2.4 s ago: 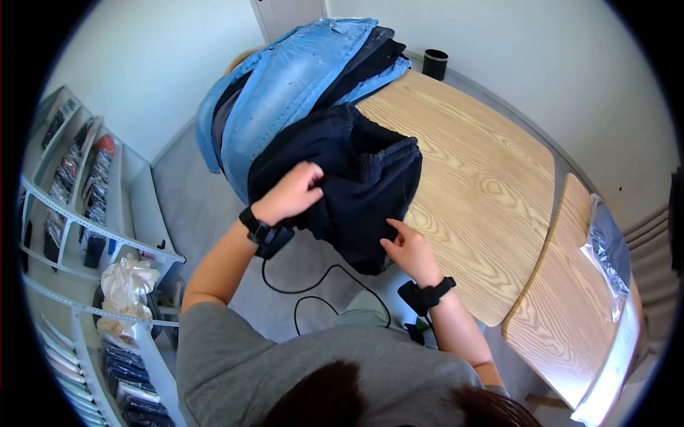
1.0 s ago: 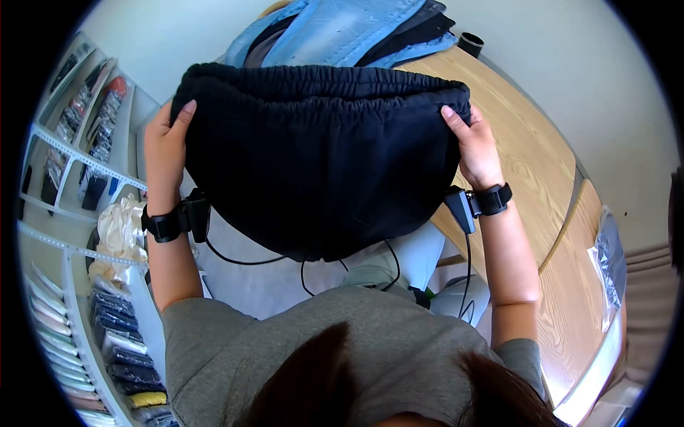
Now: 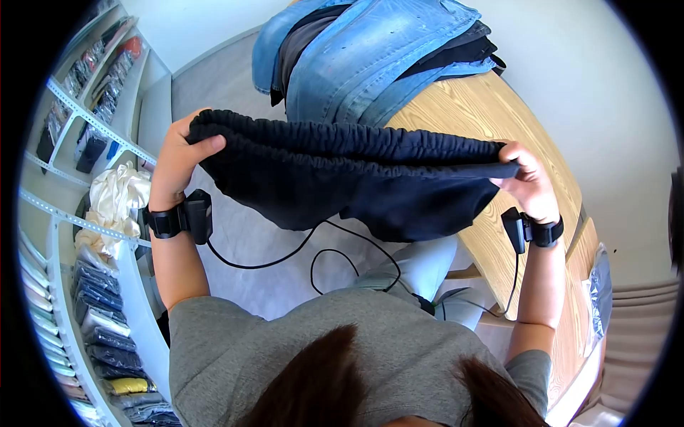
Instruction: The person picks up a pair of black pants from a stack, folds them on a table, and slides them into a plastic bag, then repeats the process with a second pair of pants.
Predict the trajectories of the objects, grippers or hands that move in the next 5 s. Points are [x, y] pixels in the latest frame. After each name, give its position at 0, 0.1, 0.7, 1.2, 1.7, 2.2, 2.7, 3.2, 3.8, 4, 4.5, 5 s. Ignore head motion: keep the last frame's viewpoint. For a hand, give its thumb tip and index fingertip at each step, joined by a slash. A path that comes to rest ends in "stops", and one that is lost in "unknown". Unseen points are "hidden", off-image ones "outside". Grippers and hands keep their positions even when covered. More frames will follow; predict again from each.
black pants: [347, 181] [350, 173] [387, 160] [396, 178] [386, 184] [362, 160] [249, 145] [429, 241] [554, 279] [525, 272] stops
left hand: [221, 135]/[226, 124] [227, 121]/[236, 116] [403, 113]/[381, 110] [378, 156]/[397, 124] [365, 143]/[372, 109] [349, 117]/[361, 72] unknown
right hand: [493, 179]/[501, 163] [498, 163]/[502, 144] [406, 120]/[416, 107] [412, 151]/[435, 103] [416, 165]/[429, 104] [398, 173]/[425, 146] [380, 209]/[385, 195] [564, 292]/[567, 277] [601, 317]/[604, 314] [590, 309]/[594, 302] [567, 355]/[561, 362] [571, 350]/[571, 351]

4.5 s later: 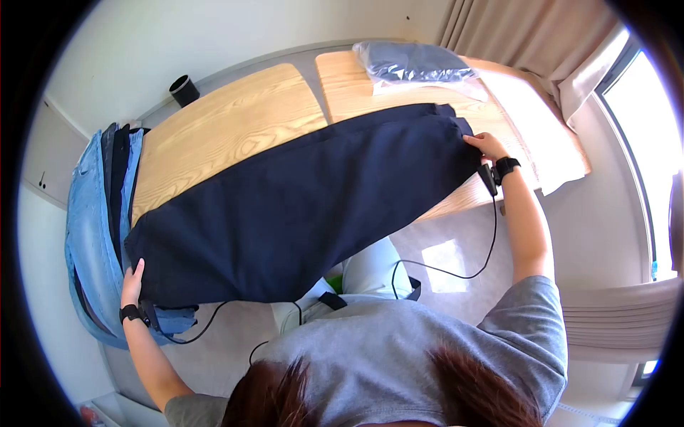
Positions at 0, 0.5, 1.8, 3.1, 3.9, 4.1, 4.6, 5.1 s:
black pants: [305, 203] [304, 203] [324, 208] [330, 191] [308, 197] [301, 203] [307, 204] [314, 200]
left hand: [140, 257]/[136, 262] [145, 262]/[136, 266] [243, 167]/[242, 163] [230, 155]/[225, 155] [170, 202]/[165, 193] [176, 235]/[164, 216] [179, 221]/[174, 206] [246, 176]/[247, 154]
right hand: [464, 136]/[471, 142] [459, 127]/[463, 125] [498, 134]/[494, 137] [480, 128]/[483, 129] [477, 124]/[480, 132] [501, 105]/[501, 106] [507, 144]/[513, 139] [438, 178]/[442, 163]

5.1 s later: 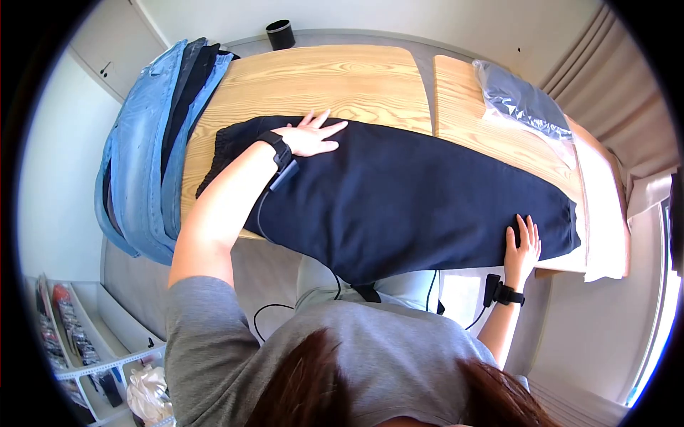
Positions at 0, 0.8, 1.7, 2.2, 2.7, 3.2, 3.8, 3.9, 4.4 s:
black pants: [395, 197] [378, 191] [376, 195] [370, 192] [367, 178] [360, 178] [347, 184] [344, 182] [335, 185]
right hand: [512, 227]/[520, 215] [500, 222]/[508, 208] [431, 255]/[419, 233] [443, 252]/[430, 235] [461, 226]/[463, 216] [451, 197]/[464, 203] [370, 203]/[369, 178] [359, 202]/[360, 178] [361, 203]/[360, 177]

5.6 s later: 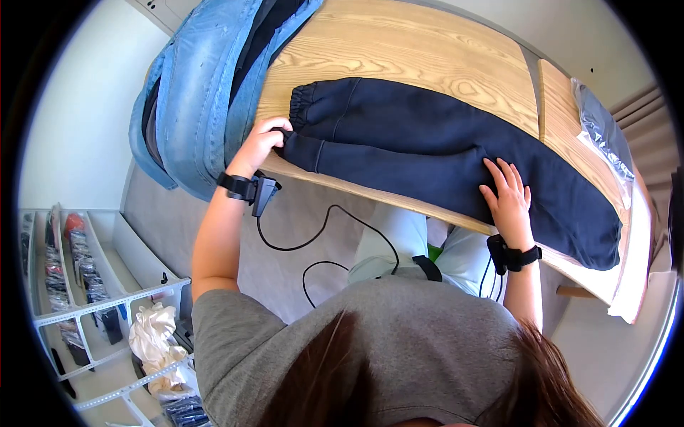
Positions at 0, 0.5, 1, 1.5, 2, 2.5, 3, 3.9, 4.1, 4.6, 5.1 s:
black pants: [449, 149] [457, 158] [456, 159] [479, 160] [520, 182] [521, 188] [521, 185] [508, 175] [478, 165] [489, 171] [479, 168]
left hand: [281, 134]/[290, 130] [289, 129]/[292, 132] [300, 133]/[288, 131] [345, 145]/[338, 122] [484, 203]/[493, 173] [482, 204]/[492, 173] [483, 203]/[491, 172] [486, 204]/[493, 172] [486, 206]/[483, 178] stops
right hand: [484, 186]/[490, 158] [501, 164]/[507, 159] [504, 164]/[510, 154] [451, 179]/[467, 151] [553, 224]/[564, 208] [621, 247]/[616, 250] [619, 243]/[617, 245] [571, 197]/[582, 176] [521, 208]/[525, 179] [535, 230]/[552, 200] [500, 221]/[521, 186]

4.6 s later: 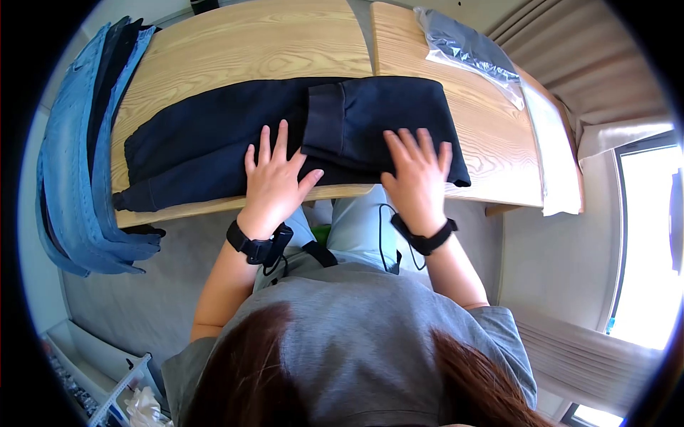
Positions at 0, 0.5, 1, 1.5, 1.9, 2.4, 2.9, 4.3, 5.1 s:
black pants: [305, 133] [294, 135] [276, 138] [280, 137] [291, 127] [361, 121] [353, 106] [361, 128] [366, 113]
left hand: [316, 170]/[303, 145] [314, 169]/[304, 141] [136, 212]/[139, 208] [148, 168]/[145, 180] [140, 91]/[117, 88] [361, 58]/[371, 45] [384, 184]/[387, 153] [318, 186]/[351, 142] [340, 172]/[373, 127]
right hand: [388, 169]/[391, 130] [336, 178]/[339, 132] [321, 156]/[314, 132] [320, 156]/[311, 134] [322, 161]/[314, 136] [447, 23]/[393, 45] [447, 19]/[422, 17] [492, 149]/[500, 130] [545, 171]/[546, 170]

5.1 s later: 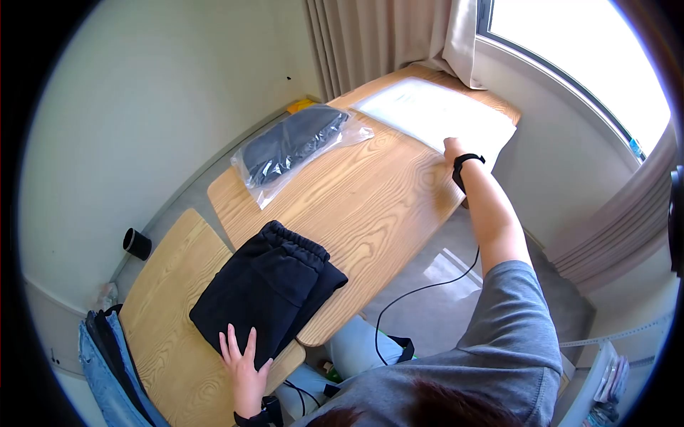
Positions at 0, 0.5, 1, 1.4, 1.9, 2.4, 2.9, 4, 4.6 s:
black pants: [267, 290] [267, 290] [267, 290] [267, 290] [275, 284] [282, 276] [345, 224] [347, 227] [342, 229]
clear plastic bag: [433, 117] [433, 115] [284, 257] [251, 356] [227, 355] [203, 344] [205, 346] [208, 336] [192, 345]
right hand: [447, 147]/[448, 144] [439, 126]/[437, 124] [241, 266]/[239, 263] [230, 406]/[232, 401] [286, 246]/[302, 235] [305, 240]/[308, 243] [401, 194]/[399, 199] [405, 201]/[403, 206] [400, 200]/[398, 209]

